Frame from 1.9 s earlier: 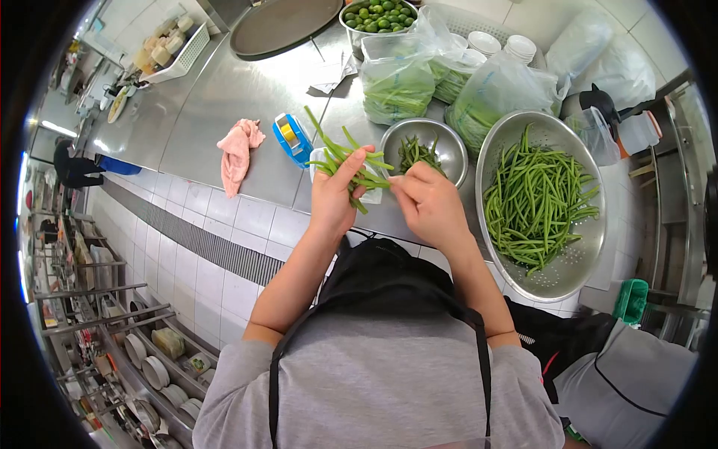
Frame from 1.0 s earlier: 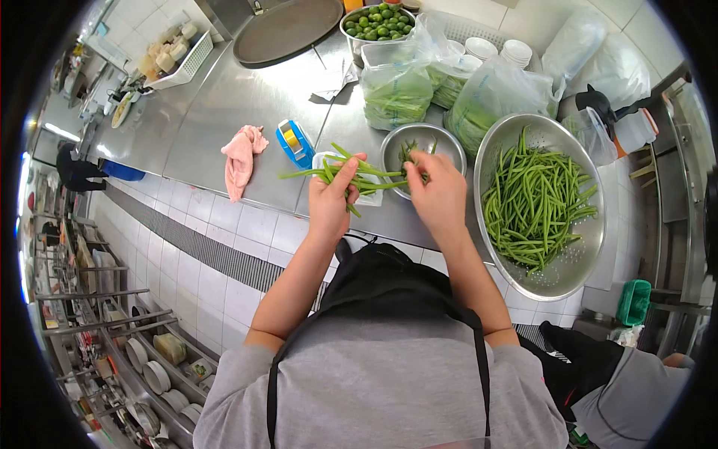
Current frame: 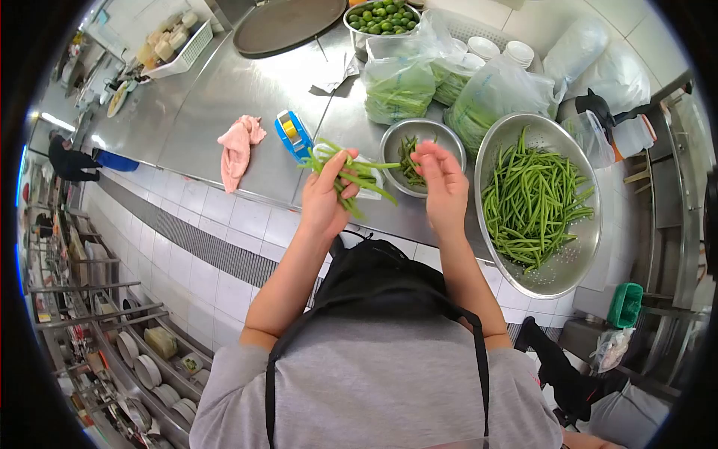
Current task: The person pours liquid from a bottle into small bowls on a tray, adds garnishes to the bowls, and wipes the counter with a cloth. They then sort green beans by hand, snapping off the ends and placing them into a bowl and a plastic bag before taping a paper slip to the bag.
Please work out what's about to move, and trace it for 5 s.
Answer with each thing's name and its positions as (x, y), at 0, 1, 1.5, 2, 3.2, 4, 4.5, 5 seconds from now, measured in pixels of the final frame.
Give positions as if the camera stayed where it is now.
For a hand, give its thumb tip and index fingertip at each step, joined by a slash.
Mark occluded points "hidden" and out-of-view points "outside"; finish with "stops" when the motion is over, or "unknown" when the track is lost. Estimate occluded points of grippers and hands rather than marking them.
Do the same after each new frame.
bunch of green beans: (342, 174) (395, 168) (368, 184) (361, 186) (279, 217) (359, 122) (339, 176) hidden
left hand: (339, 149)/(351, 150) (388, 132)/(398, 130) (371, 152)/(382, 155) (364, 153)/(375, 162) (267, 192)/(284, 177) (309, 159)/(307, 145) (309, 178)/(317, 159) (311, 176)/(320, 150)
right hand: (424, 154)/(422, 143) (433, 173)/(407, 162) (413, 172)/(413, 166) (399, 180)/(404, 174) (312, 169)/(310, 152) (347, 134)/(343, 127) (347, 178)/(348, 166) (357, 177)/(355, 149)

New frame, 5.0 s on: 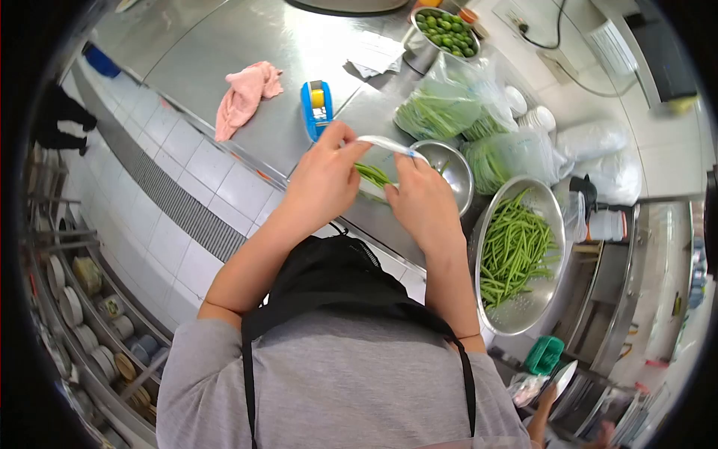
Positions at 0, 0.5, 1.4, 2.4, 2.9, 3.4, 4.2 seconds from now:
bunch of green beans: hidden hidden hidden (529, 268) (530, 248) (529, 276) (524, 235)
left hand: (349, 168)/(370, 145) (393, 195)/(396, 195) (466, 269)/(477, 268) (540, 271)/(537, 271) (536, 258)/(531, 258) (538, 262)/(536, 267) (539, 222)/(543, 230)
right hand: (392, 185)/(400, 157) (546, 260)/(558, 247) (501, 296)/(503, 290) (584, 286)/(583, 280) (600, 294)/(601, 285) (566, 271)/(563, 264) (568, 291)/(578, 283)

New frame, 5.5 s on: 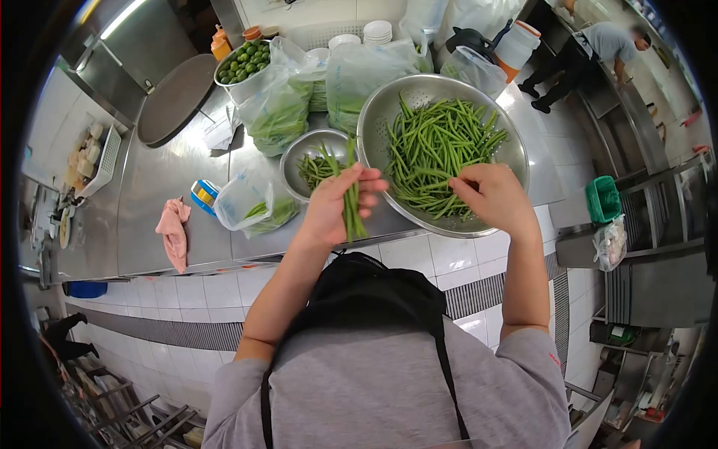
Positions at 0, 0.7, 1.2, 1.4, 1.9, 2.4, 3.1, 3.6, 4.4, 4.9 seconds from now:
bunch of green beans: (352, 200) (348, 129) (239, 137) (229, 196) (267, 214) (305, 215) (315, 218) (322, 216) (338, 180) (315, 175)
single green bean: (435, 185) (360, 153) (297, 220) (297, 220) (300, 223) hidden hidden hidden hidden hidden
left hand: (351, 161)/(371, 169) (351, 106)/(360, 107) (252, 110)/(267, 119) (237, 176)/(250, 184) (271, 197)/(285, 195) (322, 202)/(323, 219) (332, 202)/(324, 224) (339, 203)/(330, 223) (369, 172)/(370, 178) (327, 151)/(340, 156)
right hand: (452, 185)/(462, 191) (400, 151)/(405, 151) (415, 168)/(416, 162) (320, 239)/(329, 234) (330, 236)/(335, 235) (441, 128)/(444, 133) (427, 142)/(435, 140) (438, 169)/(452, 161) (387, 151)/(383, 154) (367, 166)/(368, 159)

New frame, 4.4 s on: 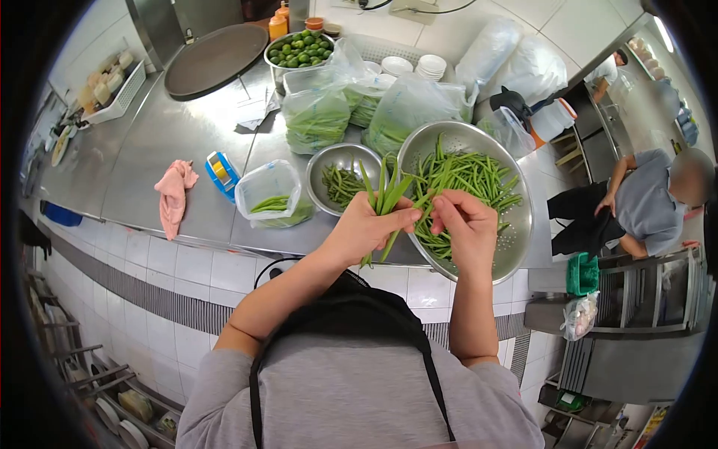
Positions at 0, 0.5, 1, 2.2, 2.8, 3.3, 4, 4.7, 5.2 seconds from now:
bunch of green beans: (384, 207) (354, 192) (292, 223) (342, 227) (333, 231) (363, 204) (279, 243) (282, 243) (306, 242)
left hand: (418, 209)/(413, 214) (373, 173)/(382, 181) (306, 207)/(314, 220) (359, 213)/(369, 223) (351, 217)/(362, 226) (381, 189)/(392, 188) (295, 244)/(296, 247) (299, 230)/(308, 246) (324, 232)/(331, 246)
right hand: (438, 196)/(432, 196) (409, 200)/(413, 195) (354, 176)/(356, 175) (464, 201)/(466, 199) (440, 206)/(442, 201) (390, 185)/(387, 183) (326, 234)/(317, 222) (342, 182)/(342, 172) (362, 186)/(362, 180)

